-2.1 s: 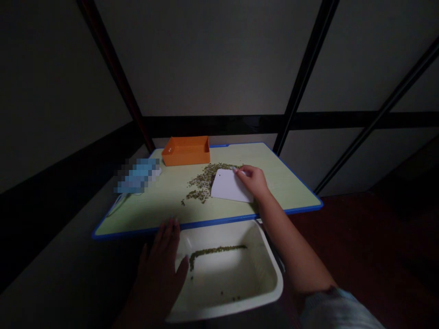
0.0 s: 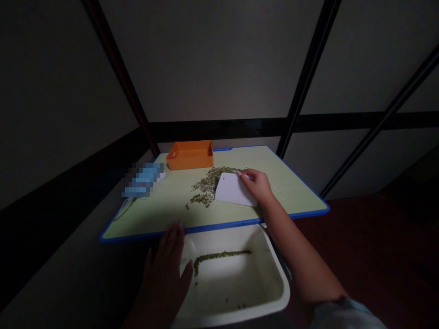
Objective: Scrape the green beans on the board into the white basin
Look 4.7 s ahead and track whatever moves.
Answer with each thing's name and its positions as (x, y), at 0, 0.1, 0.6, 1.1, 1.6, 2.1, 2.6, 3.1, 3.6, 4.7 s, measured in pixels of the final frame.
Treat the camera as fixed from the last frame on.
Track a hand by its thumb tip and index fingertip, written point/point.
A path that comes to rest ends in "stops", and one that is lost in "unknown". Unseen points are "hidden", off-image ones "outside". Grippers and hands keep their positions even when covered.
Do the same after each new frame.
white plastic scraper: (234, 189) (233, 189) (231, 190) (231, 191) (229, 191) (229, 192) (227, 192) (226, 194) (225, 195) (188, 228)
right hand: (239, 174)/(241, 179) (239, 174)/(240, 179) (237, 174)/(239, 180) (236, 176)/(238, 181) (233, 176)/(235, 182) (232, 177)/(235, 182) (230, 177)/(233, 182) (229, 178)/(232, 184) (228, 179)/(231, 184) (193, 257)/(185, 246)

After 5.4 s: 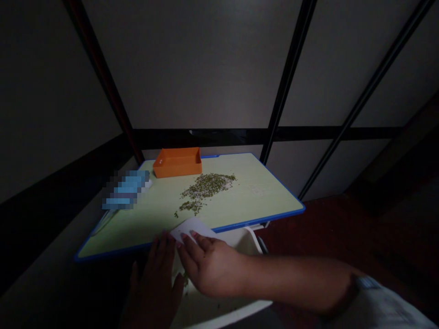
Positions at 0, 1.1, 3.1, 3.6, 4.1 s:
white plastic scraper: (193, 231) (204, 221) (236, 192) (249, 185) (242, 178)
right hand: (189, 269)/(177, 247) (200, 249)/(189, 231) (238, 206)/(228, 198) (245, 194)/(238, 186) (248, 195)/(236, 177)

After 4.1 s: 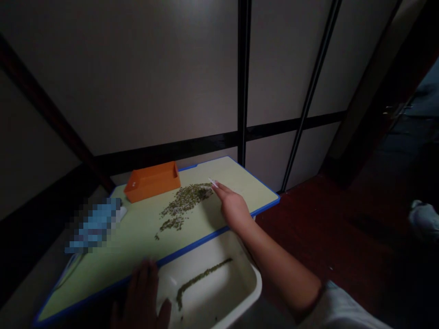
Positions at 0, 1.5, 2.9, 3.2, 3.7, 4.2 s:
white plastic scraper: (216, 186) (183, 212) (189, 225) (193, 228) stops
left hand: (157, 295)/(153, 267) (157, 305)/(153, 269) (157, 301)/(154, 267) (157, 301)/(154, 267) unknown
right hand: (225, 201)/(211, 186) (186, 196)/(183, 197) (187, 207)/(187, 208) (192, 210)/(187, 213) (187, 215)/(188, 216) (183, 214)/(200, 212)

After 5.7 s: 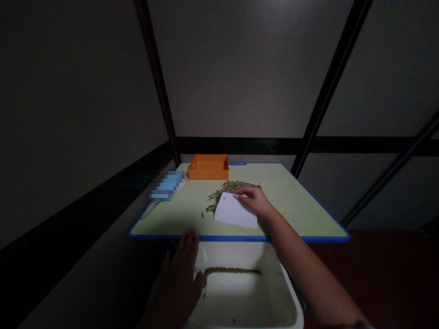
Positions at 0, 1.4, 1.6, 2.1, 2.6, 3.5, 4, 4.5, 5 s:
white plastic scraper: (235, 211) (233, 212) (233, 210) (233, 210) (232, 203) (224, 210) stops
left hand: (191, 271)/(196, 237) (202, 271)/(201, 238) (202, 270)/(201, 238) (200, 269)/(199, 239) (199, 267)/(198, 240) (202, 271)/(201, 239) (204, 272)/(201, 240) (201, 273)/(202, 240) (201, 269)/(201, 239)
right hand: (235, 196)/(232, 194) (235, 197)/(232, 195) (235, 197)/(232, 195) (235, 196)/(231, 193) (237, 190)/(233, 187) (228, 195)/(223, 193) (223, 194)/(218, 193) stops

